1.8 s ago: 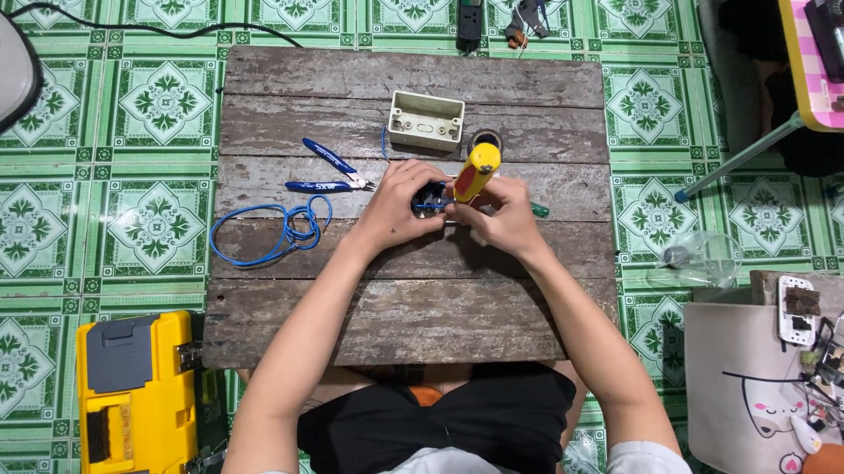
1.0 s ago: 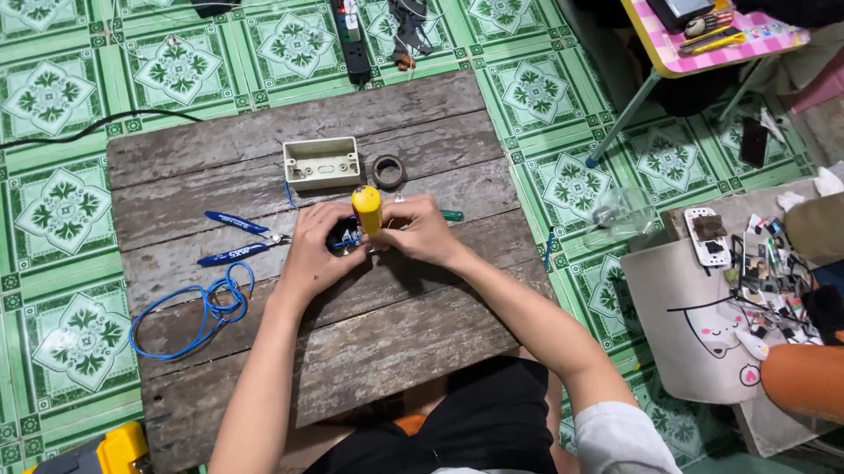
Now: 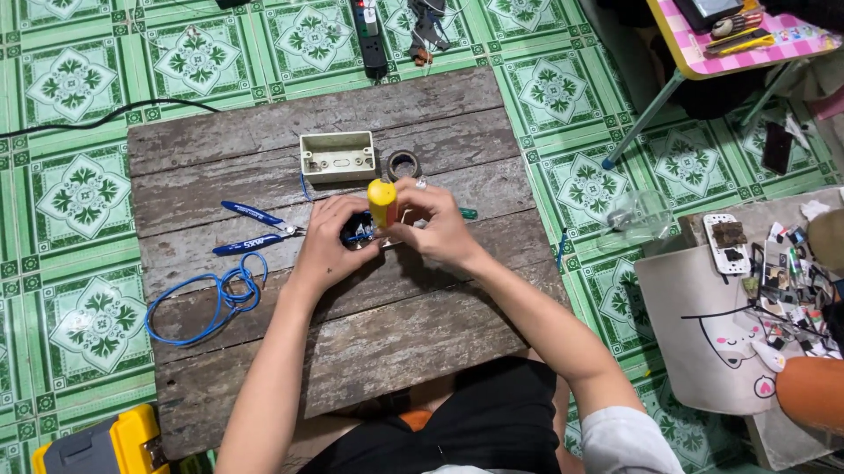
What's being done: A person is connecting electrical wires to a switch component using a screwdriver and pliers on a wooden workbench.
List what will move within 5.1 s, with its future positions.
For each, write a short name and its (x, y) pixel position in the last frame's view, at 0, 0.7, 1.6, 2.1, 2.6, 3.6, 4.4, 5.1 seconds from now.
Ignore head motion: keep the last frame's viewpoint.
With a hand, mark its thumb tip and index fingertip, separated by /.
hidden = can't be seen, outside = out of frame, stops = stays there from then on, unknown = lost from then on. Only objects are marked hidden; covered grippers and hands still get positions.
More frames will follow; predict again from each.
yellow and red screwdriver: (382, 205) (394, 198) (395, 211) (394, 219) (396, 203) (425, 172) stops
left hand: (380, 240)/(371, 213) (385, 240)/(374, 212) (381, 243)/(375, 212) (385, 243)/(375, 213) (381, 242)/(375, 210) (375, 233)/(373, 230) (374, 232)/(371, 234) (375, 239)/(373, 239)
right hand: (377, 228)/(377, 215) (385, 227)/(385, 192) (384, 233)/(386, 207) (380, 242)/(379, 214) (385, 225)/(385, 198) (408, 190)/(412, 156) stops

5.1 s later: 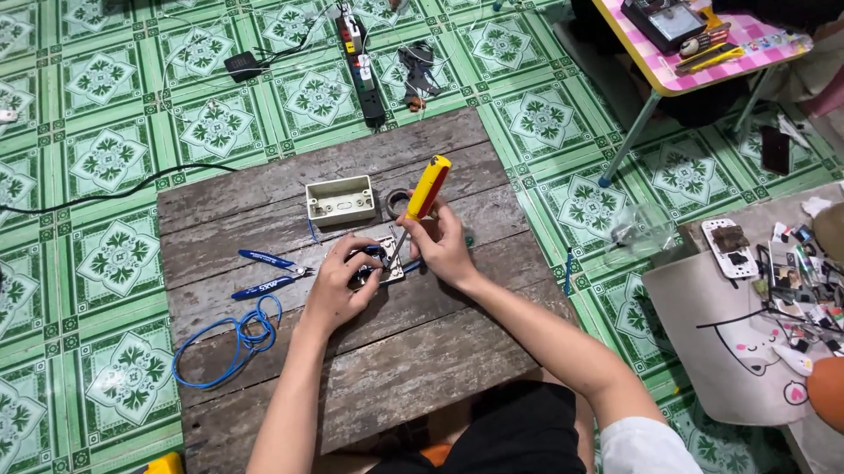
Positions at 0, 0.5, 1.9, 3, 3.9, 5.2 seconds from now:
yellow and red screwdriver: (422, 199) (418, 202) (420, 201) (416, 215) (442, 203) (435, 214)
right hand: (407, 221)/(410, 193) (403, 225)/(406, 195) (404, 226)/(407, 195) (399, 239)/(404, 205) (437, 216)/(444, 190) (405, 267)/(405, 261)

